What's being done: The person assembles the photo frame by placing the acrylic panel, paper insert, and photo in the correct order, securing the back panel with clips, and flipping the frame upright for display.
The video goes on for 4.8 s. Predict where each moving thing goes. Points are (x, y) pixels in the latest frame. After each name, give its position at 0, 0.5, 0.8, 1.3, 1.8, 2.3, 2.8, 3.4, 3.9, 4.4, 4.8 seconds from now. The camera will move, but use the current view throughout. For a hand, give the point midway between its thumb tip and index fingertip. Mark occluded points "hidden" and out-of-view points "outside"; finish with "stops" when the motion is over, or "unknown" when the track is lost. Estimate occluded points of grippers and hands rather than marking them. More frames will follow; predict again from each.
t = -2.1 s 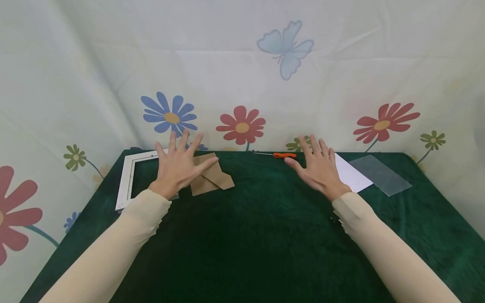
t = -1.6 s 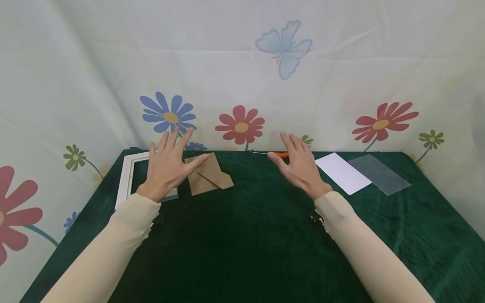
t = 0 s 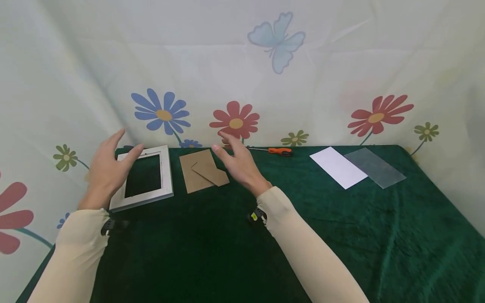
white photo frame: (142, 175) (142, 175) (142, 175) (142, 175) (142, 175) (142, 175) (143, 175) (143, 174) (143, 172) (144, 169) (150, 164)
left hand: (129, 138) (119, 145) (117, 150) (113, 154) (112, 159) (113, 164) (118, 169) (119, 172) (118, 170) (118, 166) (124, 162)
right hand: (214, 141) (202, 144) (192, 148) (176, 154) (168, 159) (163, 164) (163, 169) (162, 176) (165, 172) (166, 167) (173, 161)

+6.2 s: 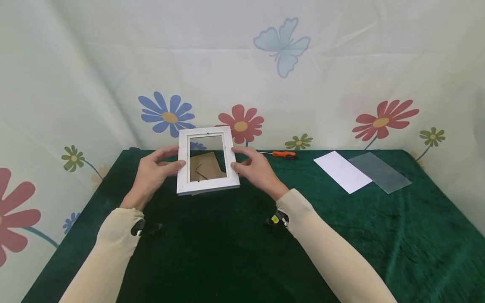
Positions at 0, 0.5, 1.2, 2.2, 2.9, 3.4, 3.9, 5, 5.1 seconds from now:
white photo frame: (207, 158) (229, 161) (255, 171) (268, 184) (275, 188) stops
left hand: (179, 154) (200, 157) (227, 166) (241, 177) (247, 181) (248, 183) stops
right hand: (228, 157) (249, 161) (273, 170) (284, 181) (289, 183) (289, 185) (291, 182) (296, 175) (297, 171)

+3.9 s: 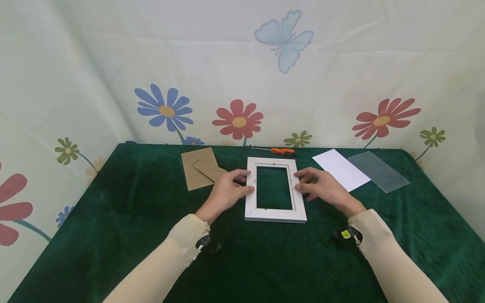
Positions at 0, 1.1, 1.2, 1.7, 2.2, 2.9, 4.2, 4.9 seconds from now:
right hand: (289, 180) (294, 172) (295, 169) (299, 160) (313, 151) (342, 148) (388, 158) (385, 163)

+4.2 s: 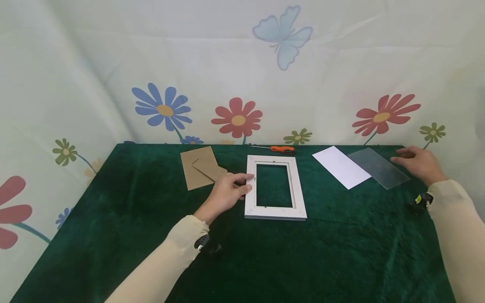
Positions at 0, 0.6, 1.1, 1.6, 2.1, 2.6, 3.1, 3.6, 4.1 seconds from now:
clear acrylic panel: (378, 168) (378, 168) (376, 168) (379, 167) (382, 162) (365, 151) (336, 147) (318, 143) (299, 143)
right hand: (388, 155) (385, 159) (379, 163) (385, 158) (384, 150) (370, 148) (345, 145) (327, 141) (309, 142)

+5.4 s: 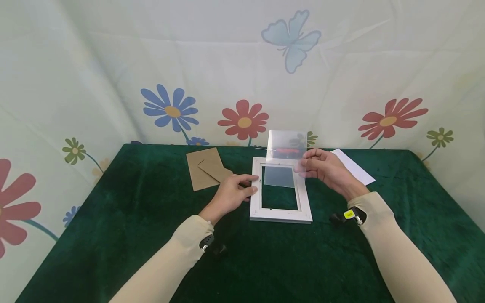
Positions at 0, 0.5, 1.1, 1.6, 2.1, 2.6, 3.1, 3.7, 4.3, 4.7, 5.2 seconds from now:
clear acrylic panel: (286, 158) (283, 168) (281, 175) (279, 180) (279, 183) (280, 182) (279, 184) stops
right hand: (296, 160) (293, 167) (292, 175) (290, 179) (289, 167) (289, 159) (285, 159) (284, 161) stops

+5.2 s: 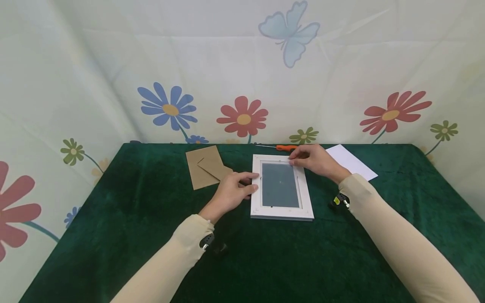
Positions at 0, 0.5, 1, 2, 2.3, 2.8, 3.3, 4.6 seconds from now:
right hand: (283, 161) (283, 162) (283, 163) (282, 162) (282, 162) (286, 158) (300, 154) (342, 154)

